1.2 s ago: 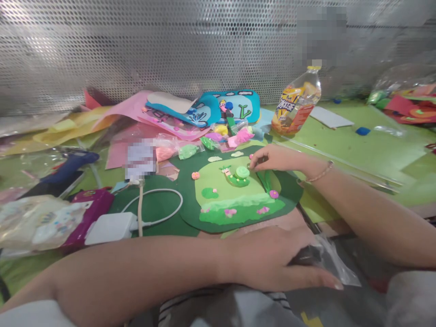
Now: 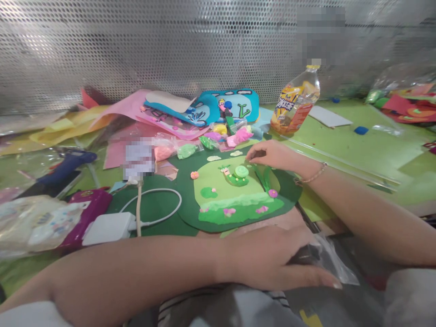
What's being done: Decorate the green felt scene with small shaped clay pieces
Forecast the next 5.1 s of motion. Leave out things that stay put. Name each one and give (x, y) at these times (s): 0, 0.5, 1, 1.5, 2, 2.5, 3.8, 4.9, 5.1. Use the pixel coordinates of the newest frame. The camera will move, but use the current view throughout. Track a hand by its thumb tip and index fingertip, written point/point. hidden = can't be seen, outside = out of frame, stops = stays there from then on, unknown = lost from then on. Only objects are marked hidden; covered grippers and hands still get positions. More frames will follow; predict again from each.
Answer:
left hand: (349, 291)/(325, 250) (351, 291)/(330, 249) (350, 291)/(324, 244) (351, 292)/(328, 252) (350, 293)/(324, 253) (349, 292)/(328, 251) (350, 282)/(326, 250) stops

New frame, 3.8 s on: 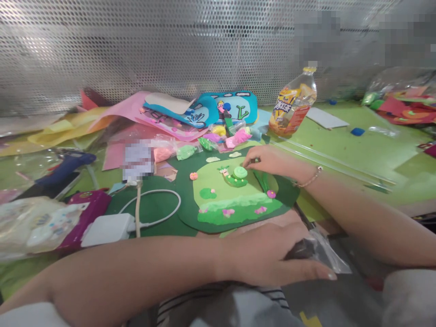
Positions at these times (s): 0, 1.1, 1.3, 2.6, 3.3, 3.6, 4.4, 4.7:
left hand: (346, 280)/(323, 249) (344, 283)/(328, 250) (346, 283)/(328, 248) (346, 282)/(322, 249) (342, 280)/(318, 249) (344, 283)/(318, 249) (343, 280)/(314, 249) (343, 281)/(313, 248)
right hand: (248, 167)/(244, 169) (257, 162)/(242, 169) (258, 162)/(244, 170) (252, 164)/(243, 166) (248, 168)/(237, 158) (250, 161)/(241, 160) (247, 167)/(238, 149) (250, 159)/(239, 156)

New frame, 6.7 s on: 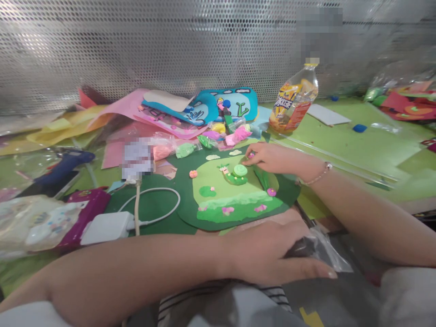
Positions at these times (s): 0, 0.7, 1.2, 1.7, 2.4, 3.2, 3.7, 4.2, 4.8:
clear plastic bag of dark clay: (317, 248) (318, 248) (307, 232) (269, 191) (271, 192) (277, 199) (315, 256) (312, 261) (314, 248)
tiny dark clay piece: hidden hidden hidden hidden hidden (260, 145) (246, 158) (244, 159) (247, 155)
left hand: (342, 279)/(321, 247) (341, 277)/(315, 249) (328, 247)/(304, 239) (277, 186)/(273, 200) (279, 188)/(273, 201) (286, 198)/(281, 209) (321, 271)/(307, 268) (326, 286)/(299, 269) (317, 247)/(296, 259)
right hand: (258, 160)/(243, 167) (257, 161)/(244, 167) (255, 158)/(243, 163) (271, 185)/(269, 187) (271, 190)/(268, 192) (258, 147)/(259, 150) (245, 160)/(247, 161) (245, 160)/(242, 158) (244, 156)/(237, 152)

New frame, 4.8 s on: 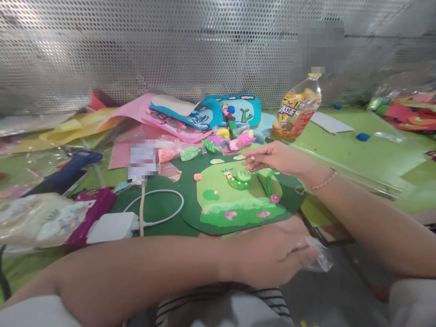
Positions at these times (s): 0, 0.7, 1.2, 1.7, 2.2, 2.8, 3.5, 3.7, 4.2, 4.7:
clear plastic bag of dark clay: (317, 255) (308, 242) (308, 241) (307, 240) (306, 240) (307, 240) stops
tiny dark clay piece: (251, 160) (253, 158) (251, 169) (252, 160) (249, 165) (252, 166) (255, 162) (253, 159) stops
left hand: (321, 254)/(299, 266) (313, 241)/(293, 255) (313, 240)/(294, 254) (313, 240)/(292, 254) (314, 240)/(294, 253) (314, 241)/(300, 255) (315, 242)/(295, 255) (316, 245)/(295, 255) (317, 244)/(296, 257) (316, 244)/(303, 261)
right hand: (248, 161)/(241, 157) (247, 160)/(240, 156) (250, 171)/(253, 166) (250, 163)/(244, 159) (251, 167)/(250, 163) (252, 167)/(253, 167) (252, 161)/(255, 165) (250, 157)/(247, 161) (252, 163)/(258, 163) (251, 161)/(250, 162)

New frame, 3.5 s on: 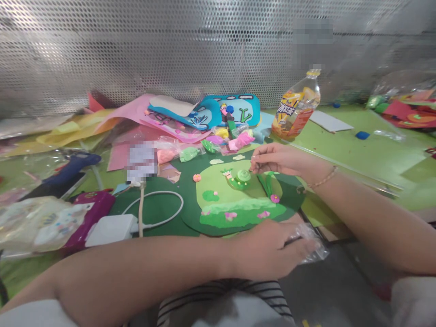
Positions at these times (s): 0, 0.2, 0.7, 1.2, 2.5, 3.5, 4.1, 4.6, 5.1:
tiny dark clay piece: (255, 162) (253, 159) (253, 162) (250, 161) (251, 166) (252, 170) (252, 168) (251, 170) (254, 172)
left hand: (316, 243)/(297, 255) (317, 245)/(296, 255) (318, 245)/(298, 258) (318, 245)/(304, 262) (317, 245)/(305, 262) (319, 248)/(302, 260) (320, 249)/(302, 263) (322, 250)/(303, 264) (321, 251)/(306, 266)
right hand: (252, 161)/(255, 165) (250, 157)/(247, 161) (251, 163)/(257, 163) (250, 161)/(249, 162) (251, 166)/(252, 164) (253, 172)/(248, 163) (253, 169)/(243, 161) (253, 174)/(244, 163) (253, 173)/(248, 165)

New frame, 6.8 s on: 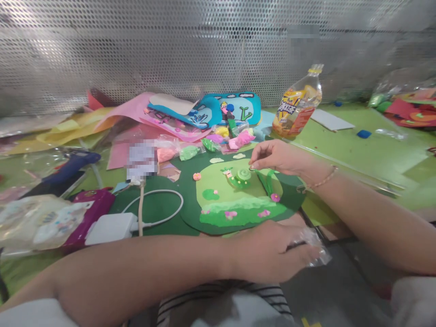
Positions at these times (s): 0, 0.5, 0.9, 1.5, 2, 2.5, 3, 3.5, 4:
left hand: (323, 252)/(304, 264) (322, 251)/(309, 266) (323, 252)/(308, 267) (321, 251)/(311, 268) (324, 252)/(316, 268) (322, 252)/(319, 267) (323, 252)/(313, 265) (323, 252)/(319, 266) (323, 253)/(311, 267)
right hand: (252, 170)/(254, 163) (251, 169)/(247, 162) (251, 168)/(251, 163) (252, 172)/(255, 167) (253, 173)/(255, 168) (252, 170)/(247, 167) (253, 172)/(247, 170) (254, 176)/(256, 171) (253, 176)/(259, 169)

